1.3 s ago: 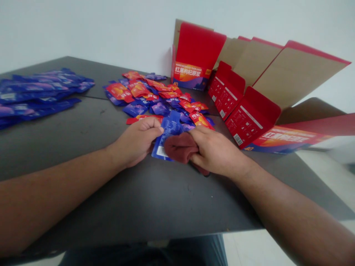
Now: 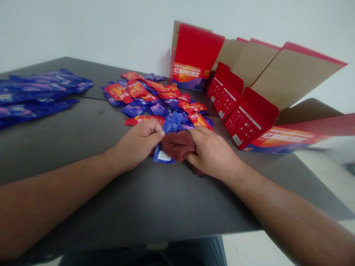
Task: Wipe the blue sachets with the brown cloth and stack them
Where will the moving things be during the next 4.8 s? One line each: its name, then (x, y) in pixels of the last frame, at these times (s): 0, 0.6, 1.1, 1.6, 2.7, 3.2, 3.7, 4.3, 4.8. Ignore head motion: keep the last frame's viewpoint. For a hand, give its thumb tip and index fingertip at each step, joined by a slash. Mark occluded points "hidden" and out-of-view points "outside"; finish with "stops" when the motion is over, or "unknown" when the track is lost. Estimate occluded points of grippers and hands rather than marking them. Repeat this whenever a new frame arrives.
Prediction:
brown cloth: (179, 146) (169, 165) (171, 162) (179, 145) (185, 137) (190, 130) (185, 138) (180, 147) (171, 164)
blue sachet: (168, 137) (169, 138) (170, 137) (164, 150) (168, 150) (169, 150) (167, 154) (164, 154) (170, 138)
right hand: (186, 153)/(185, 147) (182, 164)/(179, 156) (183, 161)/(181, 153) (188, 152)/(187, 144) (191, 143)/(188, 135) (194, 137)/(189, 127) (190, 142)/(186, 132) (189, 152)/(187, 145) (183, 164)/(181, 156)

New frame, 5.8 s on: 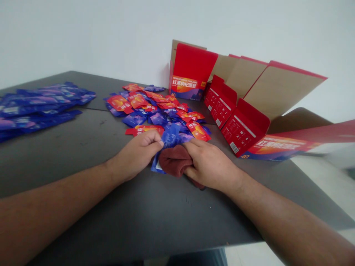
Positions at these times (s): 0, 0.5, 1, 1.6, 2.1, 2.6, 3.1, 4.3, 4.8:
brown cloth: (175, 160) (172, 169) (174, 166) (173, 168) (174, 162) (170, 174) (176, 163) (180, 152) (184, 147)
blue sachet: (167, 144) (168, 146) (168, 145) (167, 146) (167, 144) (166, 147) (166, 145) (164, 161) (166, 160)
right hand: (186, 165)/(185, 159) (183, 170)/(181, 162) (184, 168)/(183, 162) (184, 170)/(183, 163) (185, 165)/(183, 160) (183, 172)/(179, 166) (187, 166)/(184, 160) (188, 156)/(187, 150) (190, 153)/(185, 144)

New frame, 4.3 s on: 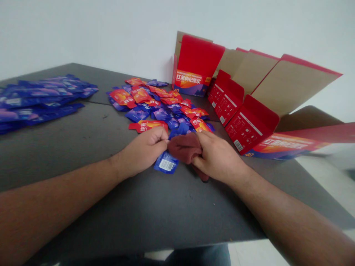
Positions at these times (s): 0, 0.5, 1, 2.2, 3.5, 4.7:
brown cloth: (185, 149) (189, 144) (189, 142) hidden (175, 165) (187, 144)
blue sachet: (169, 157) (170, 156) (170, 156) (169, 158) (171, 142) (170, 156)
right hand: (193, 153)/(192, 146) (194, 150)/(190, 140) (194, 149)/(188, 137) unknown

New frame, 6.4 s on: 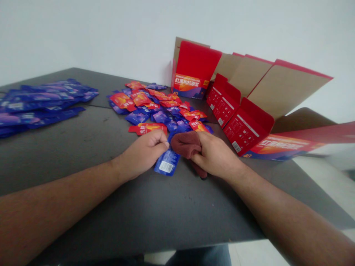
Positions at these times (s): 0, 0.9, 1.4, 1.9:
brown cloth: (186, 146) (179, 158) (185, 147) (183, 153)
blue sachet: (169, 157) (164, 163) (168, 158) (167, 162)
right hand: (192, 153)/(189, 145) (189, 161)/(187, 155) (192, 154)/(186, 145) (192, 157)/(188, 150)

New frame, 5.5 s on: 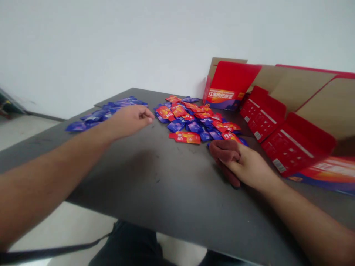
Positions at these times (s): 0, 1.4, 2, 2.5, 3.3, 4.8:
brown cloth: (225, 155) (226, 155) (231, 161) (229, 155) (218, 162) (214, 172)
blue sachet: (176, 126) (172, 125) (205, 160) (208, 163) (205, 168) (205, 158)
left hand: (151, 120)/(151, 119) (168, 123)/(165, 124) (205, 149)/(201, 154) (205, 157)/(199, 159) stops
right hand: (221, 155)/(215, 147) (225, 159)/(217, 146) (225, 155)/(218, 152) (228, 160)/(228, 155) (225, 169)/(226, 166) (225, 171)/(223, 168)

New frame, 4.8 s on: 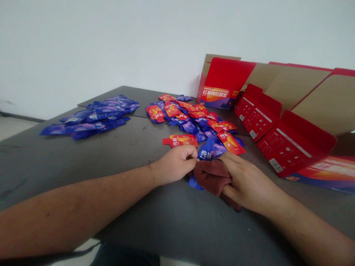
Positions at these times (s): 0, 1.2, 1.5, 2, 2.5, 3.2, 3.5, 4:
brown cloth: (212, 177) (207, 182) (206, 189) (214, 165) (216, 163) (222, 156) (222, 156) (213, 168)
blue sachet: (202, 163) (205, 158) (202, 158) (201, 172) (202, 174) (204, 173) (203, 173) (201, 182)
left hand: (200, 162)/(194, 165) (199, 160)/(192, 163) (199, 159)/(193, 161) (199, 162)/(193, 164) (201, 163)/(194, 166) (202, 166)/(195, 168) (200, 165)/(195, 168) (202, 168)/(199, 171)
right hand: (223, 176)/(221, 172) (221, 180)/(218, 175) (217, 184)/(214, 180) (223, 172)/(222, 166) (223, 171)/(222, 164) (225, 165)/(222, 157) (225, 166)/(219, 156) (224, 172)/(219, 163)

